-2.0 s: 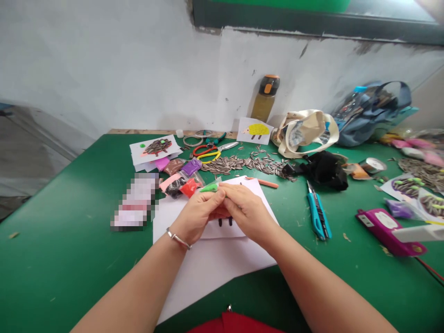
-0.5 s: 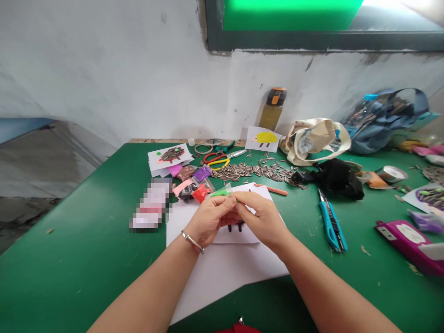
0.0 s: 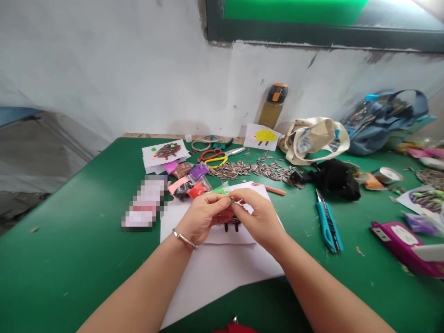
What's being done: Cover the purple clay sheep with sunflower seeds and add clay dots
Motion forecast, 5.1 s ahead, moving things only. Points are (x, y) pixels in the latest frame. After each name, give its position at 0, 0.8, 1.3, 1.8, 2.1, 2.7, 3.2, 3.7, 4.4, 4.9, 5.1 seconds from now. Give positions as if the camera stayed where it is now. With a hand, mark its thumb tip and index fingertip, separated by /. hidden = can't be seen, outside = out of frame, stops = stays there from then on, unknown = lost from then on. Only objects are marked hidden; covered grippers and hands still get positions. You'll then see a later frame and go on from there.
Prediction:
left hand: (234, 198)/(235, 204) (235, 200)/(233, 210) (237, 204)/(233, 214) (237, 203)/(233, 215) (237, 206)/(233, 214) (239, 212)/(235, 217) (237, 212)/(233, 218) (238, 208)/(232, 215) (236, 204)/(228, 214) (232, 200)/(226, 211) (231, 201)/(229, 203)
right hand: (236, 205)/(228, 200) (236, 204)/(231, 207) (238, 207)/(235, 212) (238, 207)/(232, 210) (237, 207)/(230, 210) (239, 209)/(233, 213) (238, 207)/(236, 213) (239, 209)/(236, 216) (237, 205)/(241, 213) (240, 203)/(243, 210) (245, 199)/(240, 198)

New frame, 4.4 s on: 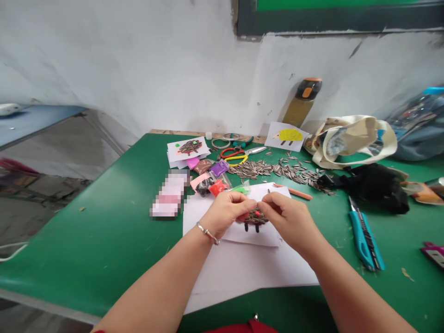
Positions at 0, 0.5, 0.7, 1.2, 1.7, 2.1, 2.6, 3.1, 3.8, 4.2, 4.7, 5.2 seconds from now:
small green clay dot: hidden hidden hidden hidden hidden (275, 196) (272, 198) (266, 201) hidden hidden hidden hidden
left hand: (262, 203)/(252, 212) (259, 198)/(250, 208) (257, 199)/(253, 200) (256, 196)/(251, 198) (255, 195)/(251, 198) (255, 197)/(252, 199) (253, 196)/(249, 200) (255, 199)/(252, 202) (253, 194)/(250, 201) stops
right hand: (261, 204)/(265, 212) (264, 202)/(267, 210) (270, 199)/(263, 197) (274, 198)/(265, 198) (277, 197)/(269, 200) (276, 198)/(270, 197) (273, 200)/(266, 200) (271, 201)/(263, 201) (269, 199)/(268, 209) (270, 200)/(267, 209) (262, 203)/(257, 208) (260, 205)/(256, 213)

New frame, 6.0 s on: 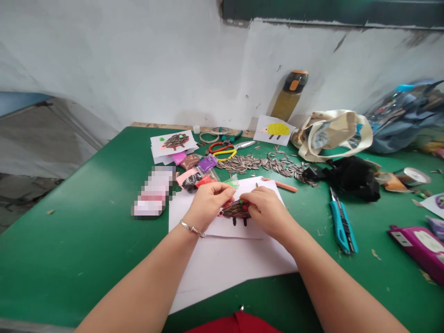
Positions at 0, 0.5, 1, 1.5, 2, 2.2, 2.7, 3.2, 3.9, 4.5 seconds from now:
small green clay dot: hidden hidden hidden hidden hidden (260, 184) (270, 180) hidden hidden hidden
bag of green clay: (231, 182) (231, 182) (231, 182) (231, 182) (231, 182) (231, 182) (228, 182) (220, 173) (216, 175) (216, 175)
left hand: (238, 190)/(235, 197) (239, 190)/(235, 197) (240, 189)/(236, 200) (247, 188)/(246, 208) (246, 188)/(247, 207) (232, 186)/(233, 191) (220, 188)/(225, 177) (217, 179)/(216, 169) (226, 194)/(226, 205) (226, 194)/(225, 202)
right hand: (254, 205)/(241, 206) (257, 203)/(243, 202) (255, 195)/(244, 195) (246, 197)/(240, 200) (248, 197)/(243, 202) (260, 188)/(253, 187) (271, 182)/(266, 177) (260, 187)/(256, 187) (260, 192)/(256, 192) (255, 198)/(259, 200)

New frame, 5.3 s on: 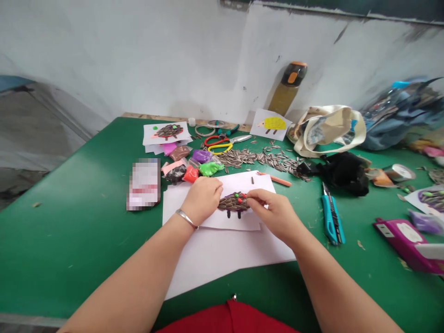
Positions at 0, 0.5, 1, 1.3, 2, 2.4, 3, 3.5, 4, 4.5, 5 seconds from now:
small green clay dot: hidden hidden hidden (252, 196) hidden hidden (246, 202) stops
right hand: (250, 200)/(245, 202) (250, 198)/(244, 200) (250, 197)/(246, 199) (250, 198)/(249, 198) (252, 199)/(246, 202) (250, 203)/(244, 205) (251, 202)/(246, 204) (248, 201)/(248, 208) (257, 205)/(247, 209) (257, 204)/(246, 206) (259, 201)/(249, 202)

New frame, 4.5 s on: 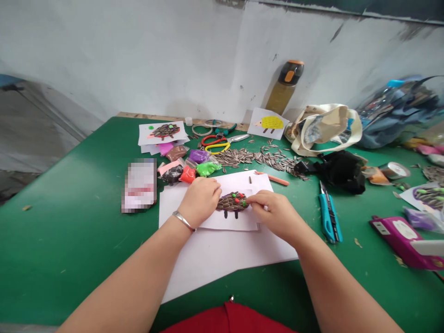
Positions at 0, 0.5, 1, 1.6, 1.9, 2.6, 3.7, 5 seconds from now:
left hand: (220, 188)/(217, 200) (218, 188)/(217, 200) (212, 184)/(218, 186) (213, 186)/(218, 194) (213, 186)/(218, 193) (211, 184)/(215, 189) (213, 187)/(217, 184) (215, 188)/(219, 186)
right hand: (255, 204)/(244, 206) (257, 201)/(248, 202) (255, 199)/(247, 202) (251, 204)/(241, 203) (251, 206)/(241, 204) (259, 197)/(253, 197) (260, 193)/(259, 197) (250, 206)/(248, 212)

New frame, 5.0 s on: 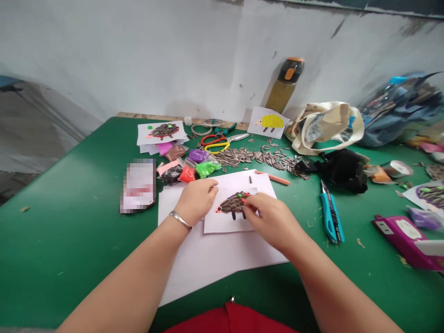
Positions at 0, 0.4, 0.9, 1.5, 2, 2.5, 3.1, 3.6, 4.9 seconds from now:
single sunflower seed: (250, 179) (250, 179) (249, 176) (247, 219) (247, 219) (247, 218) (247, 218) (249, 216) hidden
left hand: (214, 187)/(218, 186) (214, 186)/(217, 184) (218, 188)/(218, 195) (221, 188)/(217, 199) stops
right hand: (250, 206)/(248, 212) (267, 185)/(261, 189) (252, 179)/(251, 183) (253, 222)/(251, 226) (254, 220)/(255, 230) (253, 220)/(253, 229) (254, 220)/(254, 228) (256, 220)/(257, 227) (251, 221)/(250, 226)

